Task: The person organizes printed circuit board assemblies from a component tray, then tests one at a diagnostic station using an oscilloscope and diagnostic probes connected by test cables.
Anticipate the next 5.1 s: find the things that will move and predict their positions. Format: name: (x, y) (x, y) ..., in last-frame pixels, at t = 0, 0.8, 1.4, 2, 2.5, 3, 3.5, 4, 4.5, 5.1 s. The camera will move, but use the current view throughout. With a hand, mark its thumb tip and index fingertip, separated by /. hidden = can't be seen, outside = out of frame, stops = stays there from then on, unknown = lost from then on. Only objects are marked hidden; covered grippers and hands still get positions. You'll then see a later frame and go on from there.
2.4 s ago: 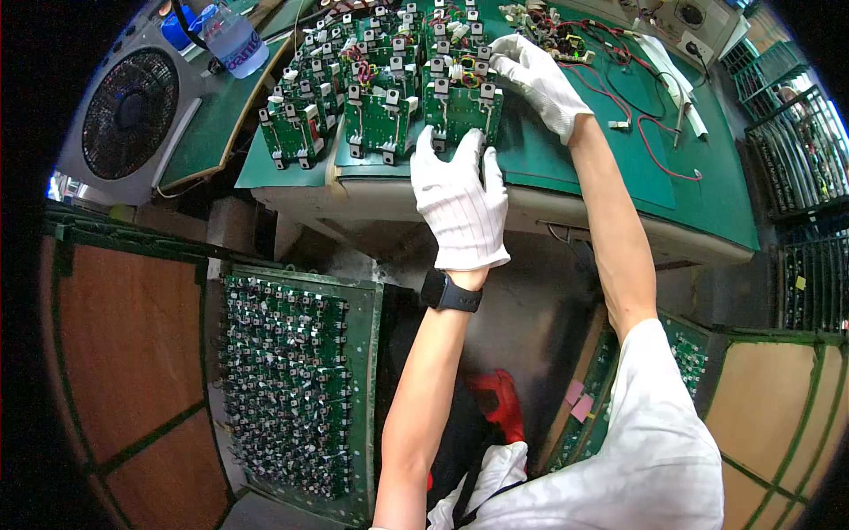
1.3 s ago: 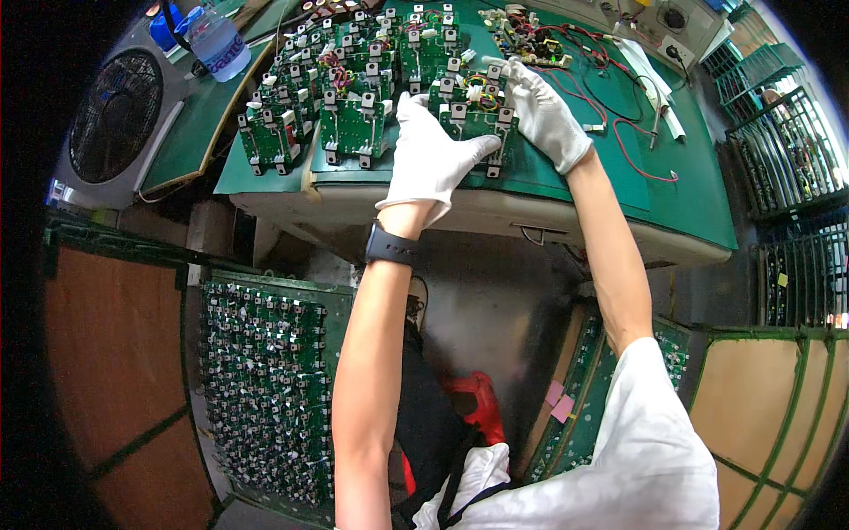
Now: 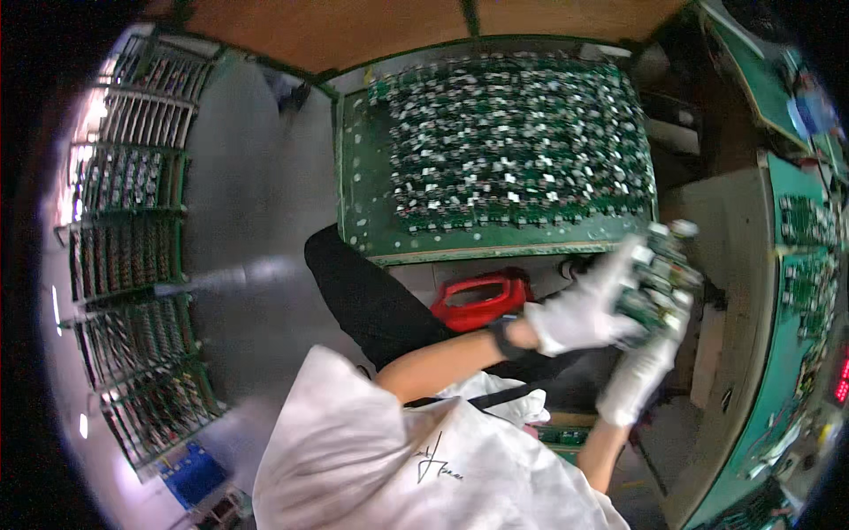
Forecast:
circuit board bunch with yellow and red wires: (659, 281) (371, 123) (373, 120) (392, 125) (390, 129) (392, 131) (390, 133) (387, 130) (389, 126) (381, 128)
left hand: (637, 335)/(631, 235) (380, 142)/(361, 123) (391, 142)/(363, 120) (405, 147)/(371, 122) (402, 147)/(371, 121) (403, 149)/(372, 124) (399, 148)/(369, 125) (398, 151)/(369, 124) (398, 151)/(369, 124) (382, 150)/(369, 120)
right hand: (674, 326)/(676, 297) (368, 118)/(395, 116) (357, 126)/(375, 101) (401, 156)/(394, 148) (390, 110)/(399, 103) (389, 106)/(396, 101) (370, 108)/(380, 101) (391, 192)/(406, 164) (396, 190)/(415, 169) (404, 230)/(405, 210)

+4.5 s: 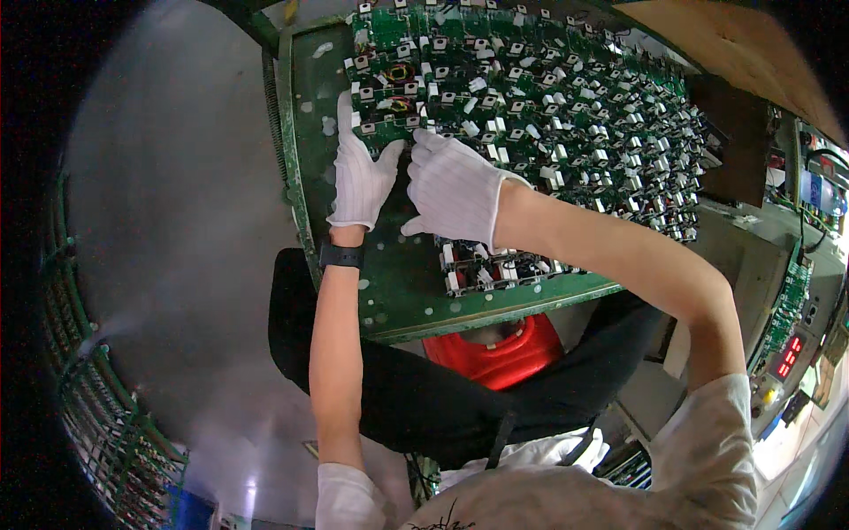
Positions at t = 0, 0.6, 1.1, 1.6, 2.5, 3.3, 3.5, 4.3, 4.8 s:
left hand: (395, 144)/(340, 93) (382, 153)/(343, 86) (343, 112)/(336, 77) (313, 171)/(313, 139) (401, 207)/(386, 173) (306, 132)/(300, 115) (458, 147)/(446, 100) (759, 362)/(770, 356) (756, 346)/(765, 341)
right hand: (414, 230)/(440, 187) (494, 342)/(492, 309) (502, 365)/(498, 347) (493, 342)/(488, 340) (518, 308)/(508, 310) (562, 336)/(551, 328) (661, 357)/(661, 341) (789, 322)/(777, 310) (786, 327)/(785, 316)

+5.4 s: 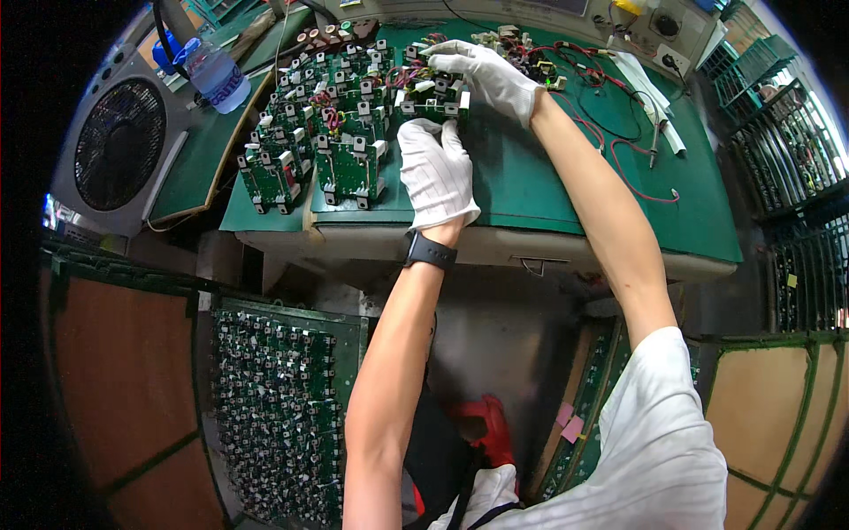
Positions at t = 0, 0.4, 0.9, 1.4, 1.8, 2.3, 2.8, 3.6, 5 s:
circuit board bunch with pink wires: (432, 93) (435, 92) (489, 124) (292, 411) outside outside (294, 511) (293, 511) (299, 514)
left hand: (454, 119)/(431, 123) (455, 116)/(412, 108) (503, 149)/(459, 133) (309, 444)/(265, 442) outside outside (302, 518)/(289, 519) (307, 519)/(287, 518) outside/(292, 521)
right hand: (429, 60)/(422, 55) (434, 77)/(422, 60) (500, 100)/(481, 77) (327, 353)/(307, 328) outside/(282, 513) outside (284, 507)/(281, 498) (280, 514)/(277, 507) (302, 516)/(298, 515)

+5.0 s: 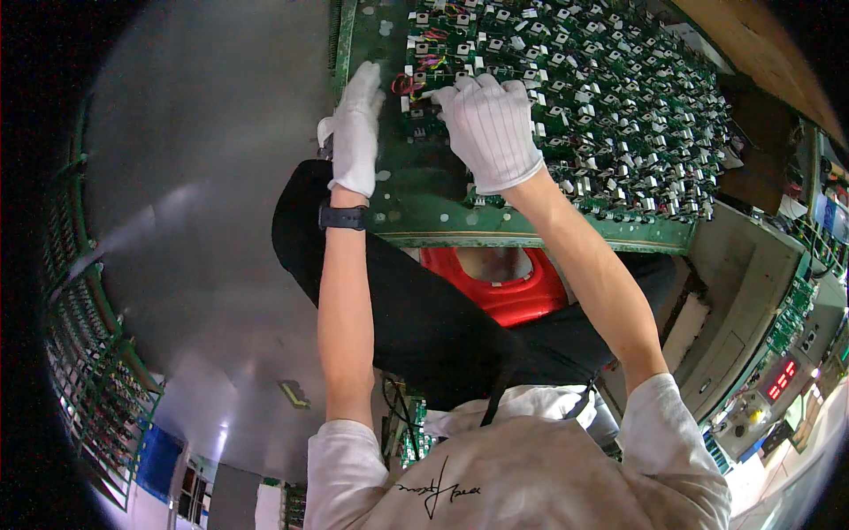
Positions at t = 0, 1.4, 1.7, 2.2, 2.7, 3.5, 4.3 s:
circuit board bunch with pink wires: (427, 93) (446, 78) stops
circuit board bunch with pink and yellow wires: hidden hidden hidden (785, 346) (777, 333) (777, 342) (446, 236)
left hand: (367, 78)/(374, 64) (410, 118)/(380, 76) (458, 116)/(413, 70) (593, 172)/(576, 137) (789, 338)/(795, 309) (790, 351)/(790, 331) (441, 240)/(417, 200)
right hand: (449, 109)/(449, 99) (514, 76)/(525, 70) (615, 254)/(618, 249) (747, 359)/(749, 354) (768, 327)/(769, 337) (768, 338)/(771, 347) (450, 270)/(493, 213)

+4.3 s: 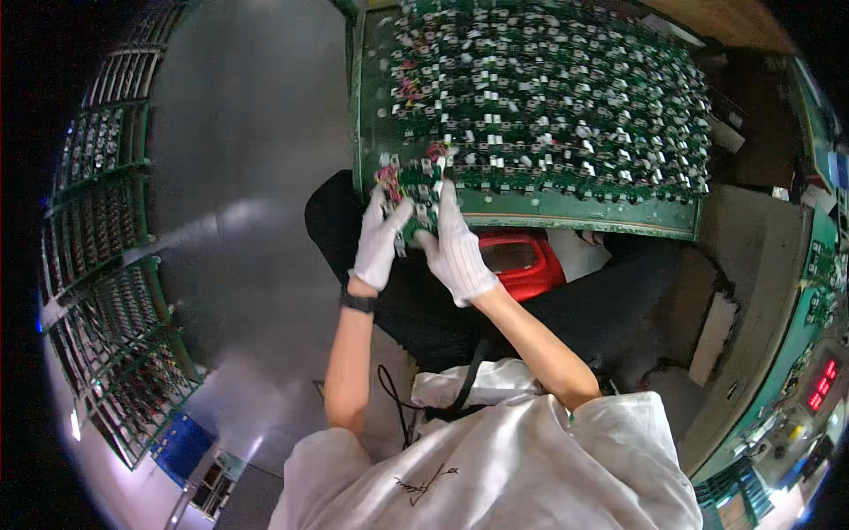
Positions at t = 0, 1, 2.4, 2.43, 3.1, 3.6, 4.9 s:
circuit board bunch with pink and yellow wires: (414, 199) (408, 158) (416, 151) (419, 150) (411, 142) stops
left hand: (408, 200)/(398, 177) (424, 190)/(388, 141) (431, 187)/(389, 152) (433, 187)/(391, 152) (341, 114)/(362, 99) (357, 112)/(349, 92) (810, 302)/(823, 272)
right hand: (426, 233)/(453, 181) (418, 129)/(419, 123) (430, 202)/(436, 195) (431, 203)/(437, 194) (556, 283)/(552, 275) (616, 284)/(636, 264) (832, 308)/(829, 293)

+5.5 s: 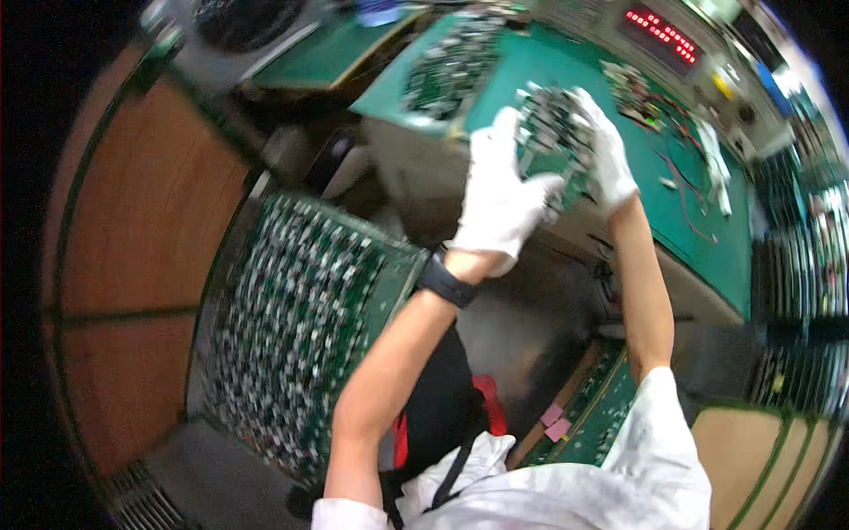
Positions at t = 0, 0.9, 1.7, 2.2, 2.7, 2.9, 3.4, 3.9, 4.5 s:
circuit board pair with red capacitors: (552, 152) (236, 462) (232, 460) (238, 466) (237, 470) (237, 468) (242, 459) (229, 460) (235, 451)
single green circuit board with black cable: (557, 109) (216, 449) (202, 412) (215, 382) (214, 393) (211, 394) (212, 394) (212, 394) (217, 389)
left hand: (558, 185)/(511, 116) (235, 468)/(230, 453) (233, 472)/(228, 457) (241, 480)/(236, 467) (238, 479)/(234, 467) (239, 472)/(232, 464) (242, 469)/(239, 458) (227, 470)/(224, 454) (234, 459)/(231, 450)
right hand: (583, 93)/(556, 98) (210, 446)/(211, 430) (193, 414)/(192, 398) (203, 382)/(203, 367) (210, 398)/(195, 375) (217, 398)/(190, 384) (221, 395)/(190, 385) (214, 400)/(194, 381) (208, 388)/(204, 376)

